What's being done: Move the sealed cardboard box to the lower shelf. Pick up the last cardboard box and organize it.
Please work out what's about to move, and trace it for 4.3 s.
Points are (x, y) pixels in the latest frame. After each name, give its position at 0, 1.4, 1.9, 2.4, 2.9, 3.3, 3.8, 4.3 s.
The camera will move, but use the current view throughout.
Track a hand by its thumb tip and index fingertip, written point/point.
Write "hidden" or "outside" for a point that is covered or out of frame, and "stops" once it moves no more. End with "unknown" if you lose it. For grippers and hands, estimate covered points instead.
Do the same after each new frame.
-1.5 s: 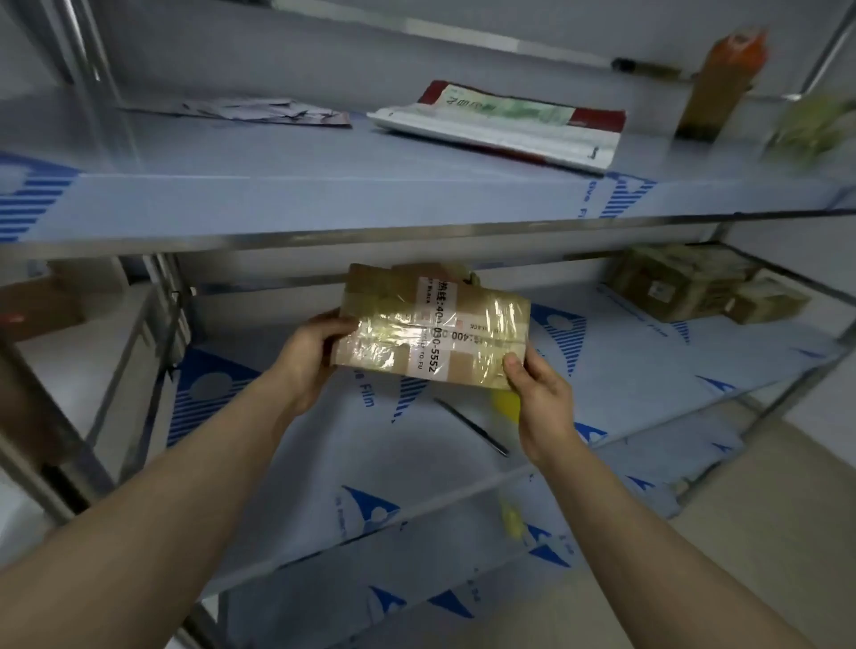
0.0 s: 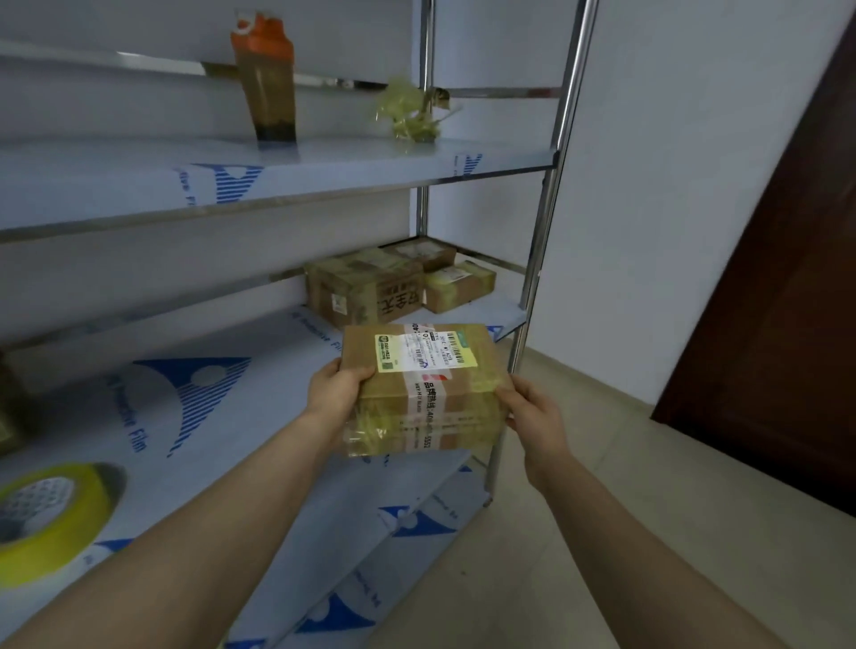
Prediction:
flat taped cardboard box with yellow-white label: (423, 385) (439, 334) (432, 332) (433, 318) (433, 318) hidden hidden hidden
small cardboard box with red sticker: (11, 408) (11, 408) (11, 408) (11, 408) (11, 408) (11, 408) outside outside
left hand: (369, 367)/(365, 356) (481, 293)/(469, 289) (481, 295)/(464, 299) (457, 318)/(428, 309) (314, 404)/(272, 385) (54, 542)/outside outside outside
right hand: (497, 388)/(495, 374) (531, 284)/(529, 278) (532, 296)/(533, 284) (482, 311)/(471, 309) (328, 396)/(302, 380) (132, 475)/(111, 466) outside outside

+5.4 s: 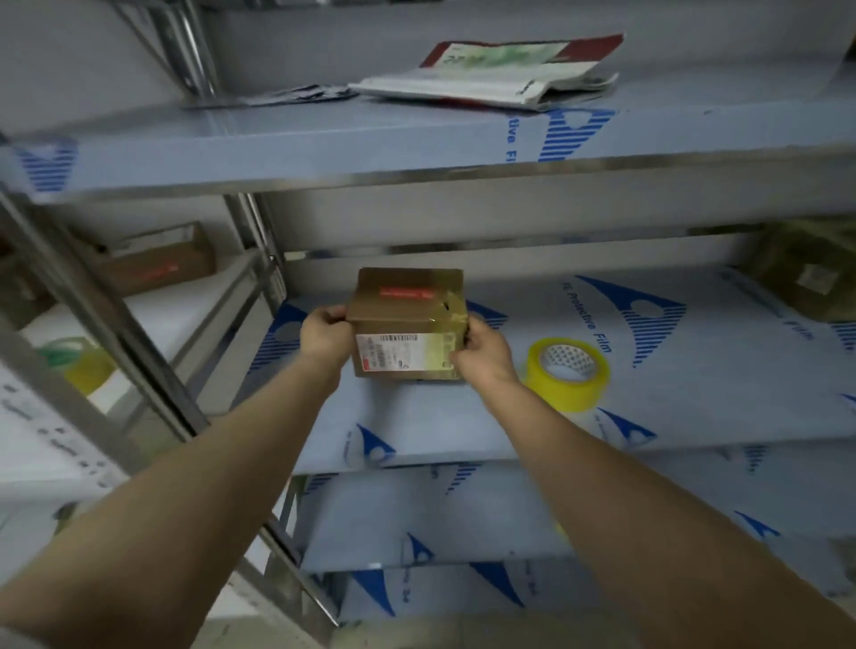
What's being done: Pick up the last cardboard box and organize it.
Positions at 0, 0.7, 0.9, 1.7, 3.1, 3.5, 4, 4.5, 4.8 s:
small cardboard box with red sticker: (409, 322) (389, 365) (393, 364) (398, 373) (375, 366) (373, 381) (385, 409) (384, 415) (383, 418)
left hand: (354, 324)/(355, 318) (302, 343)/(310, 355) (298, 334)/(307, 346) (307, 319)/(313, 316) (284, 348)/(302, 357) (291, 354)/(308, 387) (323, 379)/(316, 379) (398, 387)/(388, 346) (402, 392)/(392, 348)
right hand: (447, 352)/(439, 322) (424, 393)/(430, 354) (420, 392)/(408, 364) (431, 367)/(408, 377) (423, 370)/(429, 350) (424, 372)/(405, 376) (419, 372)/(416, 373) (417, 353)/(406, 374) (411, 362)/(410, 381)

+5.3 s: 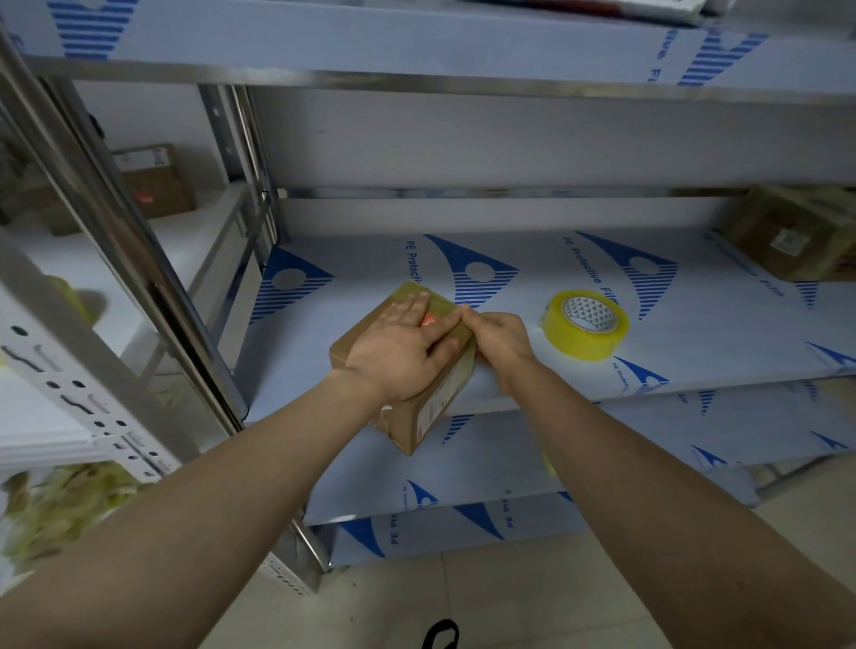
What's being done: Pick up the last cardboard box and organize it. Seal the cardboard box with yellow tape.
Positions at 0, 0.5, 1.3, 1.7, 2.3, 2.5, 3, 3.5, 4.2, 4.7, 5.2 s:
small cardboard box with red sticker: (405, 368) (406, 367) (404, 367) (391, 328) (384, 327) (384, 326) (390, 328) stops
yellow tape roll: (584, 324) (584, 324) (584, 324) (584, 324) (584, 324) (584, 324) (586, 323) (575, 314) (512, 324) (496, 331) (481, 354)
left hand: (455, 337)/(458, 300) (456, 337)/(457, 310) (460, 363)/(457, 309) (434, 343)/(452, 288) (449, 339)/(446, 291) (454, 346)/(439, 285) (497, 313)/(471, 257) (580, 314)/(535, 262) (478, 251)/(475, 265) (424, 237)/(419, 236) (426, 253)/(424, 252)
right hand: (460, 305)/(453, 328) (472, 302)/(456, 331) (460, 310)/(450, 326) (502, 306)/(485, 322) (505, 316)/(494, 330) (519, 330)/(507, 333) (593, 348)/(585, 317) (578, 364)/(581, 330) (524, 325)/(512, 333) (501, 281)/(492, 315) (479, 274)/(497, 338)

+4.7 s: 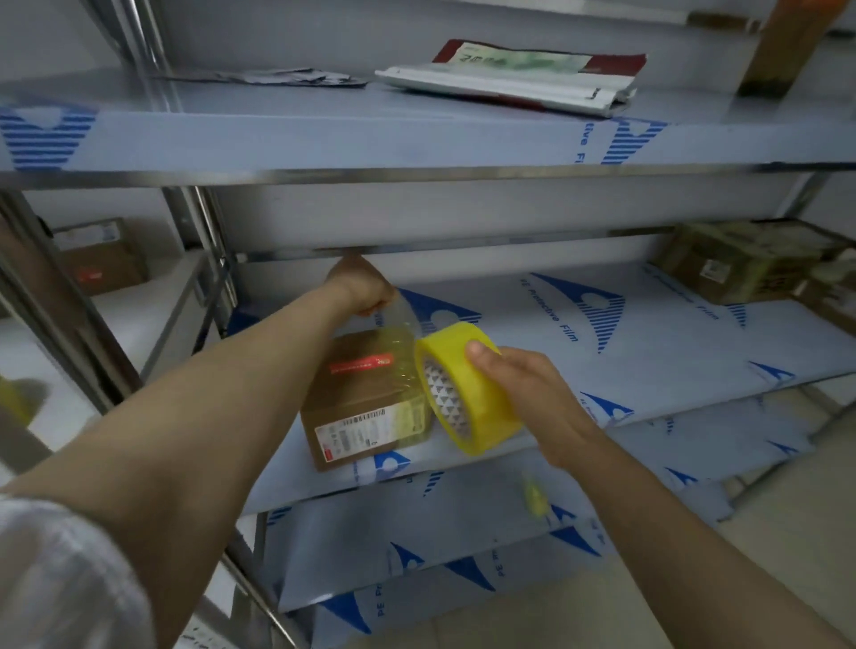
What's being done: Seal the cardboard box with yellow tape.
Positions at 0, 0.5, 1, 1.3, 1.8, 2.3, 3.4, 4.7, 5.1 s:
small cardboard box with red sticker: (365, 395) (367, 390) (370, 394) (369, 394) (363, 400) (363, 400) (357, 396) (355, 373) (355, 377)
yellow tape roll: (467, 388) (453, 410) (441, 420) (439, 423) (438, 420) (443, 425) (447, 426) (395, 285) (396, 301)
left hand: (388, 296)/(383, 295) (391, 310)/(389, 309) (395, 320)/(385, 316) (391, 330)/(388, 324) (415, 322)/(394, 334) (439, 327)/(393, 314) (446, 332)/(394, 317) (385, 404)/(362, 314) (382, 384)/(355, 312)
right hand: (467, 341)/(461, 372) (445, 333)/(468, 393) (434, 352)/(469, 399) (435, 363)/(468, 409) (432, 362)/(466, 417) (439, 366)/(472, 413) (447, 369)/(477, 418) (371, 224)/(387, 257) (375, 253)/(385, 289)

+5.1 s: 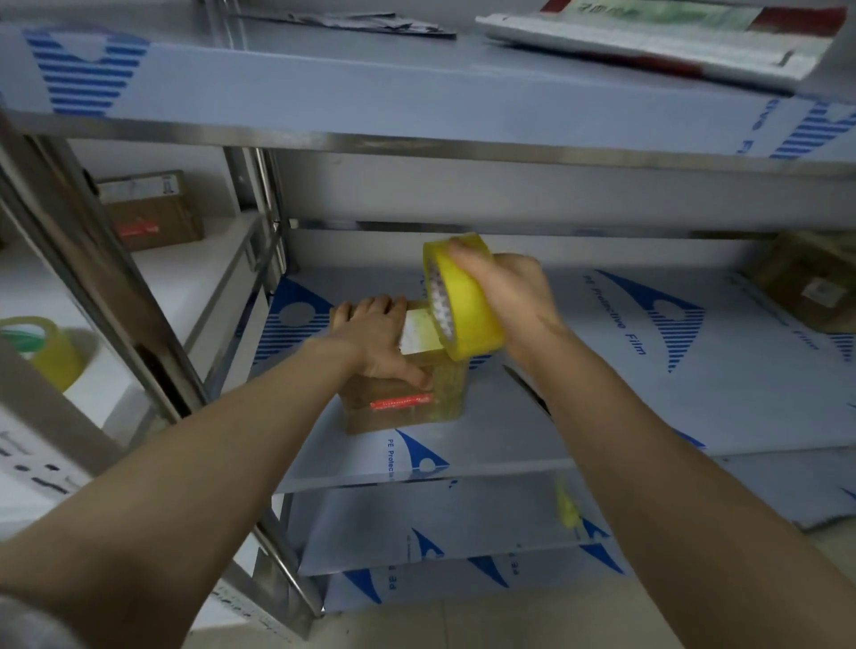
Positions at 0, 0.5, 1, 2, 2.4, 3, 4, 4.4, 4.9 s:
small cardboard box with red sticker: (401, 368) (400, 369) (389, 367) (388, 370) (390, 366) (400, 374) (386, 362) stops
yellow tape roll: (461, 297) (481, 444) (477, 439) (477, 438) (476, 435) (490, 439) (433, 279) (467, 417) (453, 437)
left hand: (429, 381)/(408, 297) (427, 383)/(407, 296) (450, 307)/(435, 303) (464, 317)/(439, 296) (490, 317)/(445, 308) (414, 329)/(407, 325) (420, 379)/(400, 294) (419, 376)/(398, 295) (449, 317)/(408, 278)
right hand: (445, 239)/(451, 281) (479, 411)/(480, 435) (473, 410)/(479, 437) (469, 404)/(479, 437) (477, 406)/(481, 436) (469, 391)/(468, 402) (425, 248)/(412, 275) (446, 370)/(441, 403) (438, 397)/(430, 421)

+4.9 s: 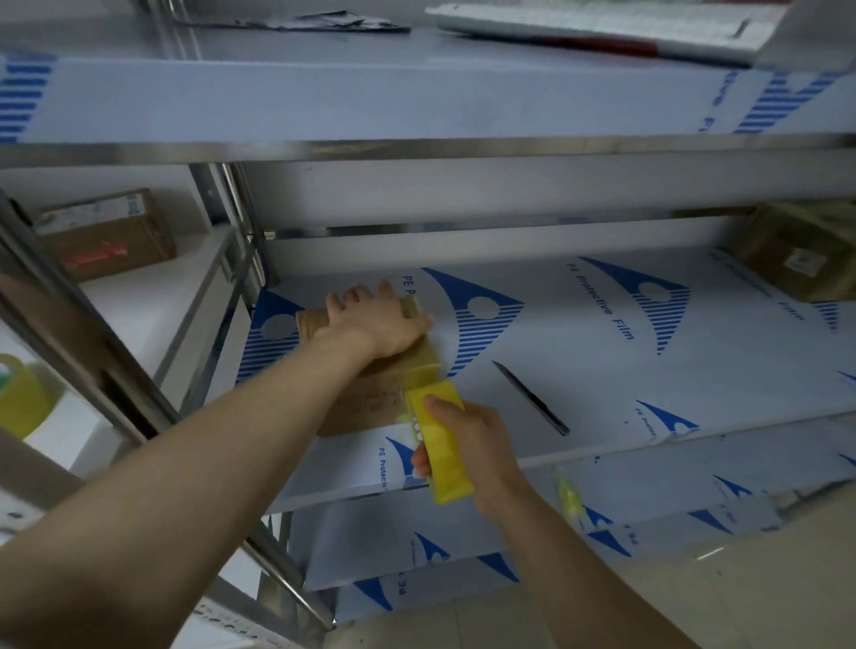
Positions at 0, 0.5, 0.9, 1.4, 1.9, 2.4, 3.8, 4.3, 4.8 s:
small cardboard box with red sticker: (370, 367) (363, 366) (359, 370) (358, 367) (359, 370) (368, 381) (384, 382) (384, 382) (373, 383)
yellow tape roll: (441, 442) (434, 433) (435, 432) (436, 431) (439, 433) (444, 433) (472, 445) (457, 464) (454, 457)
left hand: (430, 318)/(387, 282) (410, 305)/(409, 313) (437, 342)/(418, 295) (431, 318)/(419, 319) (434, 338)/(421, 325) (428, 375)/(417, 294) (422, 398)/(396, 305) (441, 337)/(400, 291) (438, 298)/(418, 310)
right hand: (423, 402)/(417, 427) (420, 404)/(418, 425) (421, 397)/(416, 420) (420, 399)/(417, 421) (424, 401)/(420, 421) (429, 399)/(424, 423) (450, 385)/(443, 430) (447, 420)/(439, 451) (448, 421)/(445, 452)

